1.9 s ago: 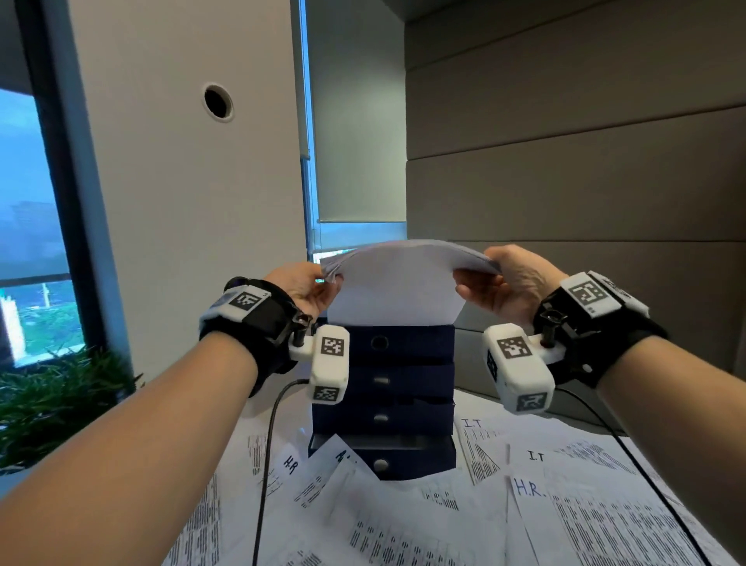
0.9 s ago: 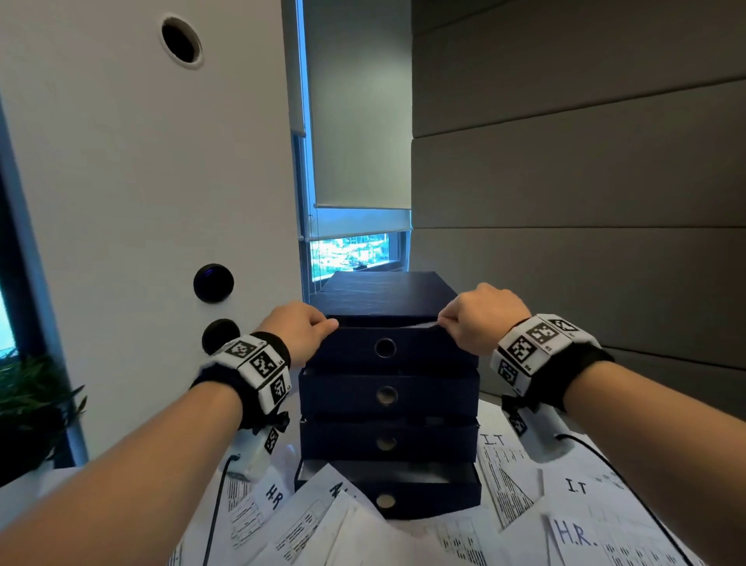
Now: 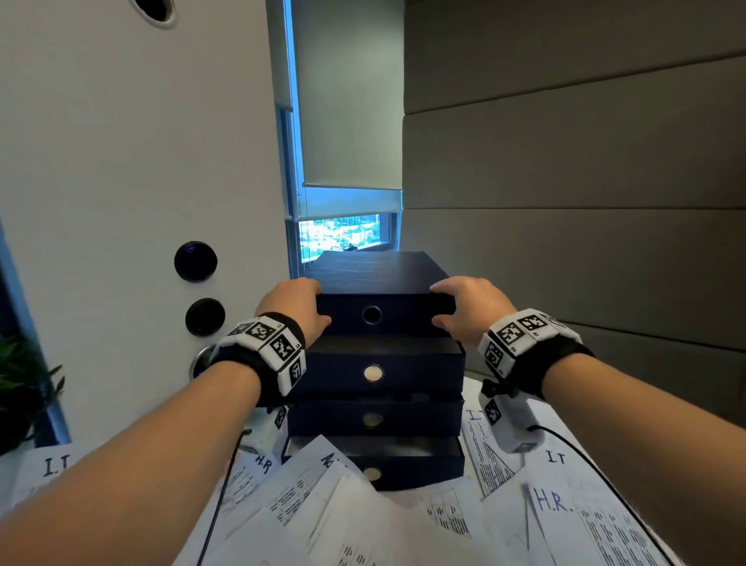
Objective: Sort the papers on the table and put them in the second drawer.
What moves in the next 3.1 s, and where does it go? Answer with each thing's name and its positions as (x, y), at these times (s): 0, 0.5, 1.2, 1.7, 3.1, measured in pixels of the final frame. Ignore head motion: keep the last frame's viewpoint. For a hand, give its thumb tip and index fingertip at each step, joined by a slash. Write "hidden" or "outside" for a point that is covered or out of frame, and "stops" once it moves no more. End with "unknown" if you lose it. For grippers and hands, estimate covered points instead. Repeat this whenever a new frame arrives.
paper stack marked H.R. and I.T: (589, 519) (589, 519) outside outside (594, 551)
left hand: (326, 316)/(318, 297) (519, 541)/(474, 497) (570, 554)/(525, 502) (568, 534)/(508, 477) (588, 534)/(533, 484)
right hand: (434, 319)/(431, 290) outside/(743, 530) (709, 564)/(729, 536) (706, 535)/(737, 527) (699, 530)/(709, 521)

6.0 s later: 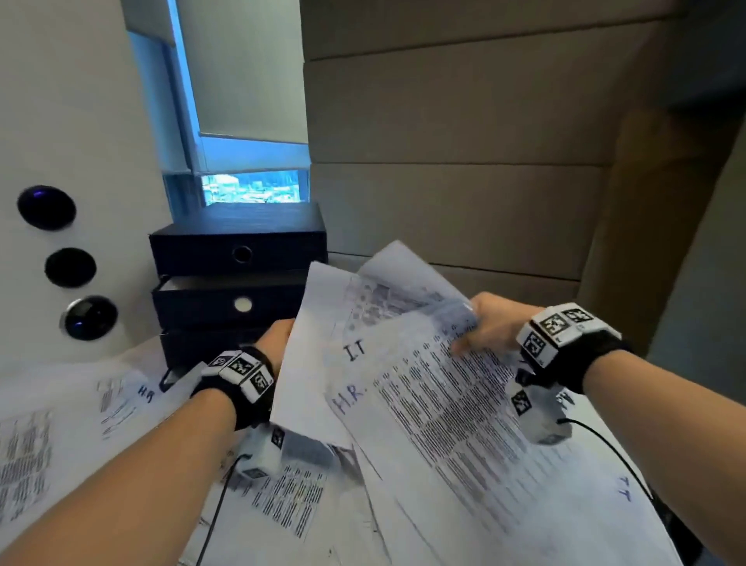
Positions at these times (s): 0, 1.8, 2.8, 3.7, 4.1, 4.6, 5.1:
paper stack marked H.R. and I.T: (437, 403) (388, 270) (355, 353) (349, 323) (308, 317) (258, 314) (285, 292)
small bunch of printed sheets: hidden (533, 537) (533, 537) (485, 469) (497, 490) (528, 411) (443, 204)
left hand: (305, 337)/(312, 346) (292, 248)/(292, 257) (304, 315)/(266, 280) (301, 308)/(280, 300) (257, 302)/(231, 299) (176, 301)/(166, 308) (188, 293)/(205, 316)
right hand: (452, 352)/(453, 343) (457, 224)/(456, 221) (405, 275)/(445, 248) (472, 446)/(505, 423) (501, 463)/(504, 436) (495, 318)/(499, 314) (462, 235)/(467, 227)

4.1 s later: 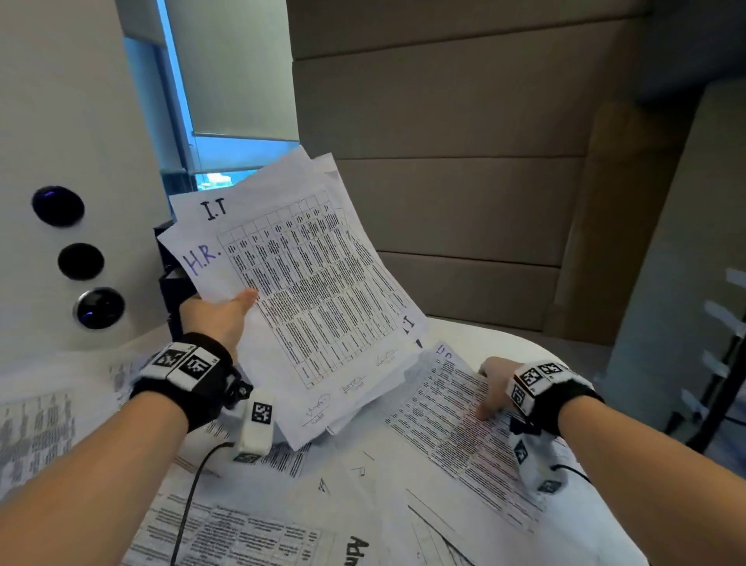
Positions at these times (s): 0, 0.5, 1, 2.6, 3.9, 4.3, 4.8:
paper stack marked H.R. and I.T: (301, 298) (257, 294) (279, 270) (332, 330) (298, 294) (320, 310) (349, 310)
small bunch of printed sheets: (466, 438) (470, 351) (378, 186) hidden hidden hidden hidden
left hand: (255, 284)/(232, 283) (186, 281)/(176, 290) (197, 274)/(210, 295) (242, 292)/(224, 266) (173, 218)/(177, 223) (250, 240)/(259, 238) (177, 234)/(241, 275)
right hand: (474, 421)/(478, 400) (462, 291)/(465, 287) (425, 218)/(429, 211) (377, 296)/(385, 280) (373, 282)/(373, 273) (363, 275)/(361, 265) (401, 273)/(403, 259)

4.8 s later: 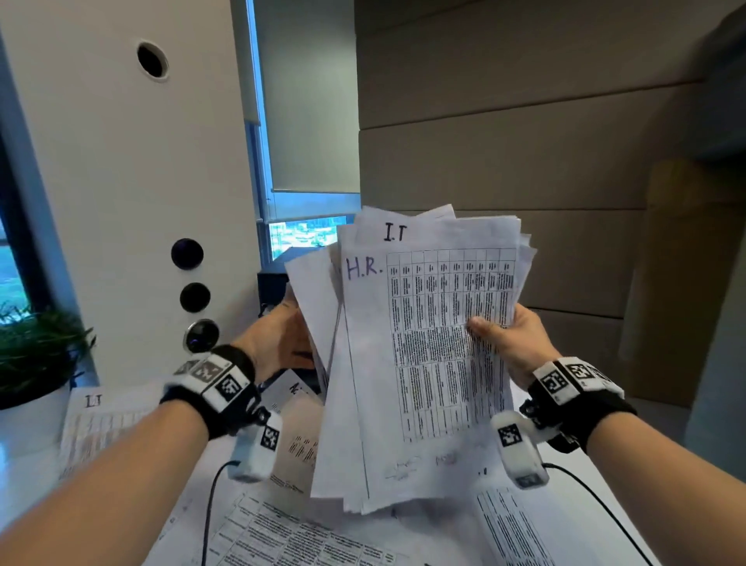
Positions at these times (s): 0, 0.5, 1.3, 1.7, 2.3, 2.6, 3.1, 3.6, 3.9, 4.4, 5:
paper stack marked H.R. and I.T: (425, 350) (407, 346) (417, 317) (419, 368) (359, 320) (377, 328) (370, 400) (365, 411) (365, 410) (344, 418) (375, 310)
left hand: (298, 283)/(336, 316) (365, 337)/(346, 310) (374, 288)/(366, 276) (375, 348)/(361, 335) (310, 322)/(310, 339) (284, 342)/(274, 331) (303, 389)/(275, 346) (287, 367)/(280, 350) (292, 363)/(296, 349) (284, 355)/(264, 314) (304, 289)/(281, 267)
right hand: (470, 320)/(473, 308) (443, 322)/(449, 308) (437, 300)/(438, 298) (455, 354)/(460, 328) (436, 353)/(455, 337) (462, 334)/(471, 321) (444, 377)/(454, 335) (439, 355)/(438, 344) (435, 358)/(428, 340) (357, 374)/(357, 370) (419, 299)/(419, 292)

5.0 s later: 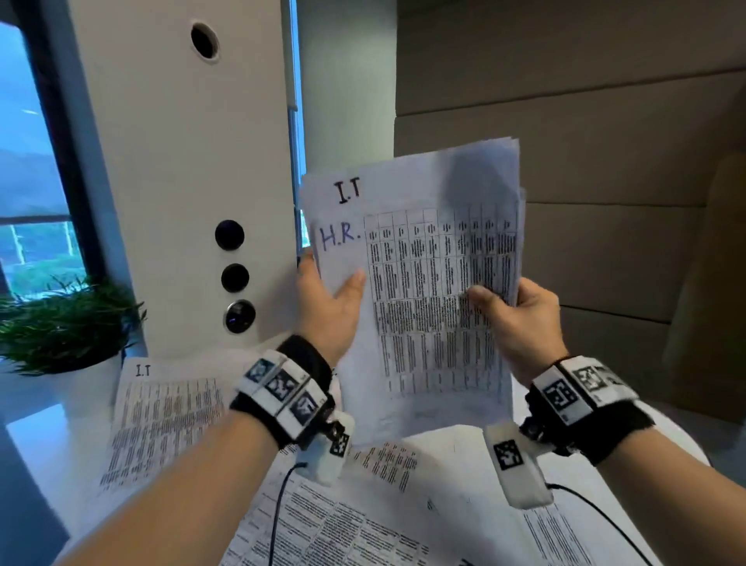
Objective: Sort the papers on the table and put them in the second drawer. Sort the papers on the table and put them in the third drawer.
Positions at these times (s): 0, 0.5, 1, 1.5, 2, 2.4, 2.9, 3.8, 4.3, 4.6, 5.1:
navy drawer with ring pull: (367, 312) (367, 312) (367, 312) (367, 312) (367, 312) (367, 312) (367, 312) (355, 298) (358, 304) stops
paper stack marked H.R. and I.T: (425, 298) (443, 366) (378, 343) (369, 293) (363, 240) (359, 276) (363, 294) hidden hidden hidden hidden
paper stack marked Admin: (344, 531) (344, 531) (344, 531) (344, 531) (344, 531) (344, 531) (344, 531) (344, 531) (344, 531) (344, 531) outside
left hand: (355, 272)/(332, 250) (362, 400)/(368, 391) (324, 365)/(318, 366) (294, 281)/(291, 285) (289, 226)/(301, 221) (291, 280)/(303, 275) (324, 281)/(317, 291) (340, 299)/(322, 260) (321, 352)/(309, 325) (292, 466)/(250, 454) (294, 499)/(291, 443)
right hand: (471, 289)/(473, 281) (471, 428)/(468, 427) (436, 380)/(446, 387) (431, 297)/(429, 300) (418, 240)/(411, 251) (410, 283)/(406, 279) (400, 287)/(396, 293) (393, 307)/(396, 255) (404, 360)/(405, 326) (463, 501)/(476, 445) (471, 527)/(492, 467)

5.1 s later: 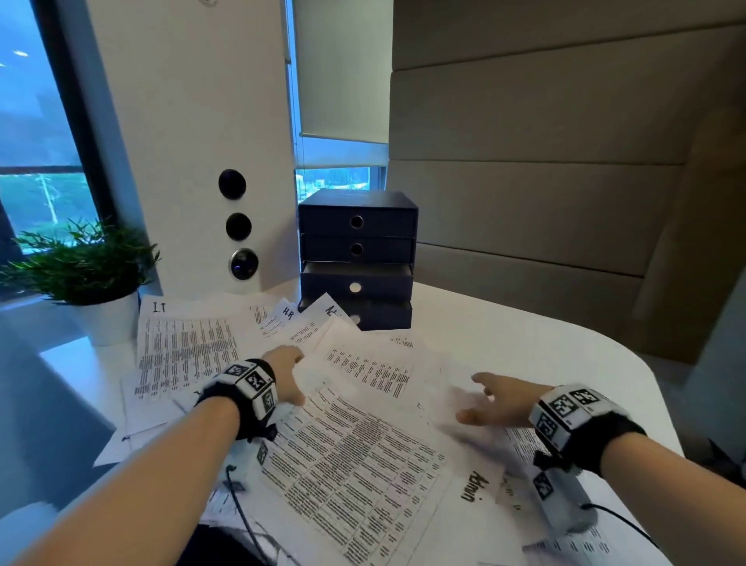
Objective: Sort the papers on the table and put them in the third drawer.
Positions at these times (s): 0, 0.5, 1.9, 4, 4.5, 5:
paper stack marked Admin: (361, 467) (339, 446) (401, 414) hidden (417, 254) (418, 290)
left hand: (305, 402)/(300, 362) (292, 369)/(281, 372) (326, 377)/(276, 375) unknown
right hand: (452, 415)/(472, 378) (379, 446)/(395, 406) (450, 410)/(465, 411) unknown

